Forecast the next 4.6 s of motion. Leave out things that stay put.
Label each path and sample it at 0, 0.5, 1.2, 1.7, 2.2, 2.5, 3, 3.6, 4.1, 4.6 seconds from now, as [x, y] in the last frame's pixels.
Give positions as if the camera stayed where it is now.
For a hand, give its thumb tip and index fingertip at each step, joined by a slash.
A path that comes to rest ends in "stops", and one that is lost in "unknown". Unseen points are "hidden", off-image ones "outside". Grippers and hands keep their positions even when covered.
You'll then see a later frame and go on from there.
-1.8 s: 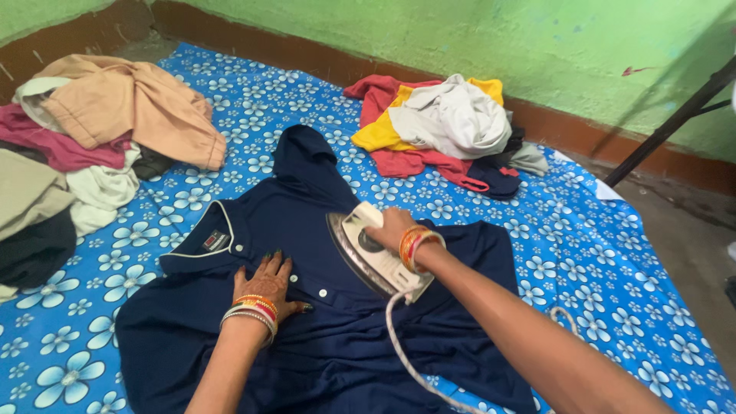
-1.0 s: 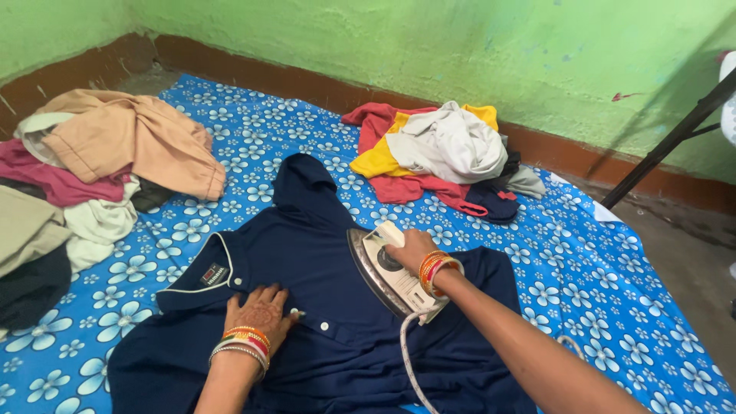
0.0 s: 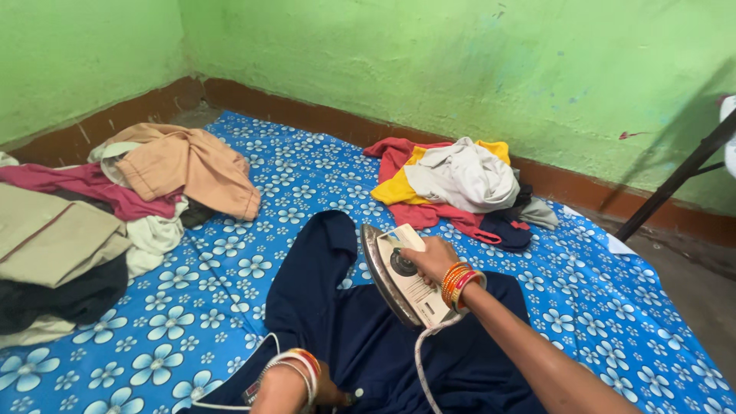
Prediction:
cream electric iron: [411, 276] [419, 302] [439, 268] [435, 263] [367, 296] [333, 320] [333, 299] [327, 327] [318, 330] [318, 312]
navy long-sleeved polo shirt: [368, 354] [373, 367] [381, 365] [375, 372] [366, 375] stops
left hand: [344, 402]/[308, 405] [260, 369]/[252, 365] [393, 347]/[387, 319] [385, 355]/[394, 341] [295, 380]/[281, 367] [296, 377]/[280, 357] [290, 367]/[276, 336] [290, 371]/[260, 334] stops
right hand: [402, 251]/[409, 262] [406, 276]/[422, 282] [436, 246]/[444, 257] [430, 241]/[438, 249] [358, 274]/[367, 270] [317, 300]/[330, 299] [318, 275]/[334, 273] [316, 307]/[329, 305] [305, 311]/[318, 305] [304, 291]/[321, 285]

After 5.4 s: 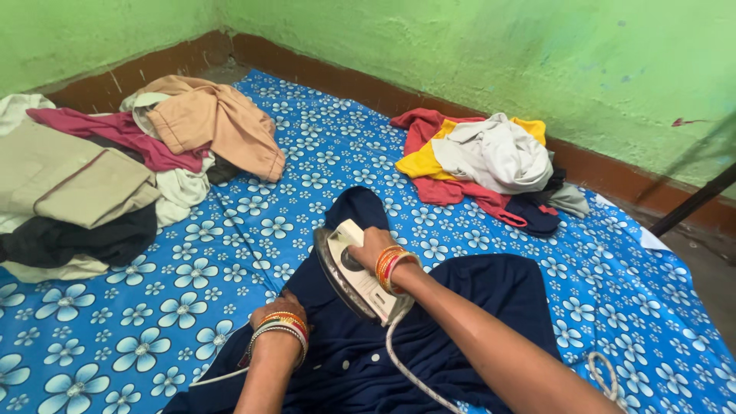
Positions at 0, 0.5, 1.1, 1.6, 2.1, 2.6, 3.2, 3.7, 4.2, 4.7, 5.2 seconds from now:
cream electric iron: [360, 271] [407, 281] [403, 272] [402, 265] [394, 255] [381, 274] [376, 267] [400, 267] [492, 267] [497, 260] [497, 260]
left hand: [311, 328]/[279, 287] [315, 310]/[290, 293] [334, 309]/[316, 296] [339, 308]/[324, 284] [343, 320]/[329, 293] [339, 322]/[326, 289] [335, 317]/[319, 289] [325, 294]/[315, 298] [306, 292]/[310, 254] [301, 296]/[317, 262] [312, 310]/[306, 305]
right hand: [351, 248]/[366, 250] [401, 253]/[406, 268] [388, 248]/[399, 249] [383, 242]/[398, 250] [378, 232]/[389, 241] [365, 253]/[374, 253] [363, 247]/[373, 249] [387, 246]/[396, 254] [476, 243]/[494, 227] [397, 280]/[389, 275] [397, 284]/[398, 274]

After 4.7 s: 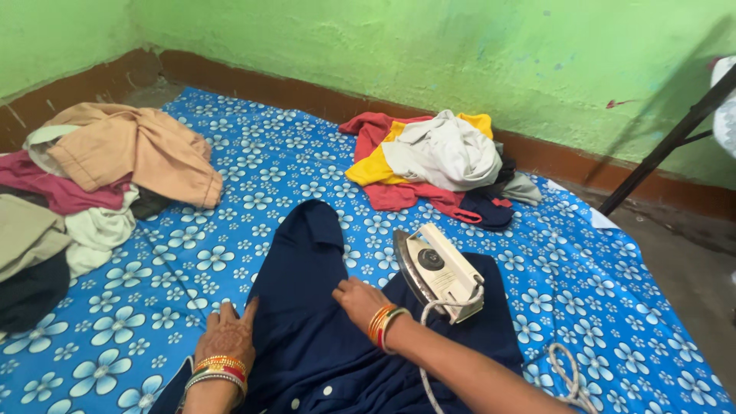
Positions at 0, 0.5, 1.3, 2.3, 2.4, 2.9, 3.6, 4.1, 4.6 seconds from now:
navy long-sleeved polo shirt: [342, 356] [344, 359] [352, 350] [350, 358] [349, 357] [346, 355] [346, 335] [352, 336] [350, 345]
left hand: [239, 336]/[256, 295] [254, 348]/[249, 344] [291, 345]/[276, 313] [279, 322]/[278, 291] [280, 322]/[275, 289] [282, 319]/[276, 288] [283, 221]/[300, 208] [273, 201]/[254, 148] [233, 328]/[198, 310]
right hand: [347, 301]/[338, 297] [345, 306]/[347, 294] [373, 193]/[368, 193] [355, 230]/[350, 228] [353, 231]/[352, 227] [334, 278]/[337, 268] [369, 208]/[361, 207] [351, 208]/[352, 162] [334, 321]/[317, 296]

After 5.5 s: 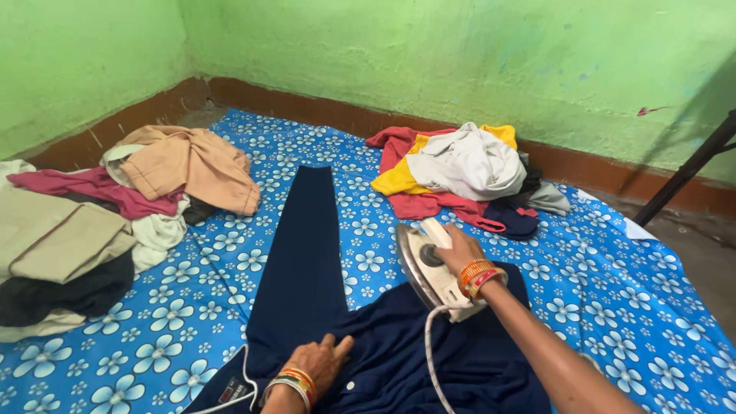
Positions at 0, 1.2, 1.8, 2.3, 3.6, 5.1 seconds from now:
cream electric iron: [439, 268] [304, 301] [320, 286] [339, 268] [312, 271] [301, 293]
left hand: [346, 357]/[348, 337] [283, 335]/[265, 304] [284, 330]/[265, 301] [295, 326]/[269, 304] [288, 329]/[272, 302] [268, 336]/[248, 302]
right hand: [437, 249]/[443, 228] [304, 288]/[308, 274] [321, 271]/[325, 257] [339, 255]/[345, 240] [313, 260]/[316, 248] [295, 278]/[301, 283]

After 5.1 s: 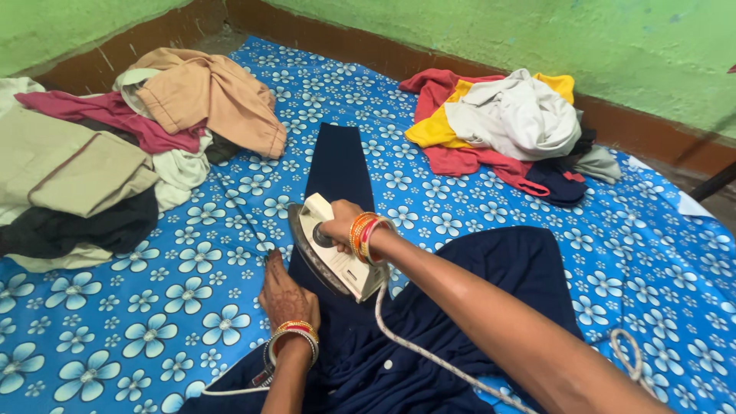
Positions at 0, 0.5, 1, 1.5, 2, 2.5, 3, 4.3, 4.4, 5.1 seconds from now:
cream electric iron: [333, 246] [340, 240] [356, 253] [351, 226] [362, 225] [387, 232] [419, 208] [381, 238] [364, 248] [335, 232]
left hand: [296, 285]/[275, 250] [297, 287]/[277, 249] [303, 279]/[280, 254] [306, 280]/[281, 253] [305, 282]/[282, 254] [304, 268]/[278, 244] [309, 284]/[297, 290] [322, 282]/[321, 269] [306, 272]/[304, 255] [310, 252]/[297, 219]
right hand: [324, 228]/[330, 234] [332, 221]/[336, 226] [348, 234]/[353, 239] [341, 206]/[348, 210] [355, 205]/[360, 211] [379, 212]/[382, 216] [415, 185]/[414, 186] [374, 220]/[376, 209] [352, 230]/[350, 212] [322, 209]/[328, 198]

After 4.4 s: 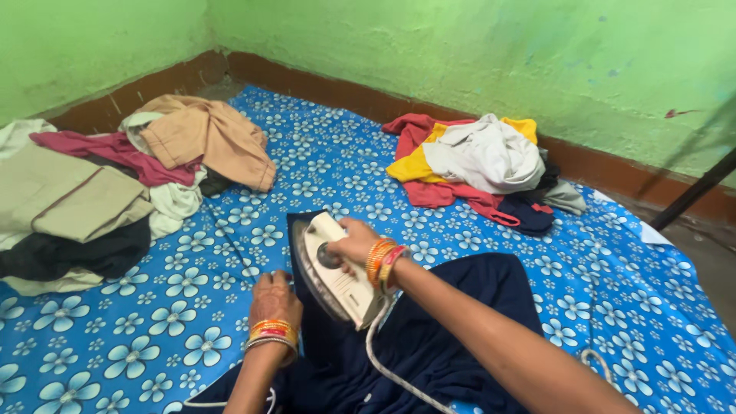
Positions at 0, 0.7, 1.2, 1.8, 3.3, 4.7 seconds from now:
cream electric iron: [338, 269] [313, 257] [318, 275] [319, 264] [333, 249] [358, 266]
left hand: [284, 294]/[283, 278] [288, 274]/[277, 243] [279, 261]/[266, 239] [280, 264]/[269, 242] [290, 267]/[284, 240] [303, 325]/[289, 273]
right hand: [327, 252]/[326, 236] [301, 234]/[308, 225] [309, 252]/[317, 242] [309, 240]/[318, 229] [325, 225]/[334, 213] [351, 240]/[361, 222]

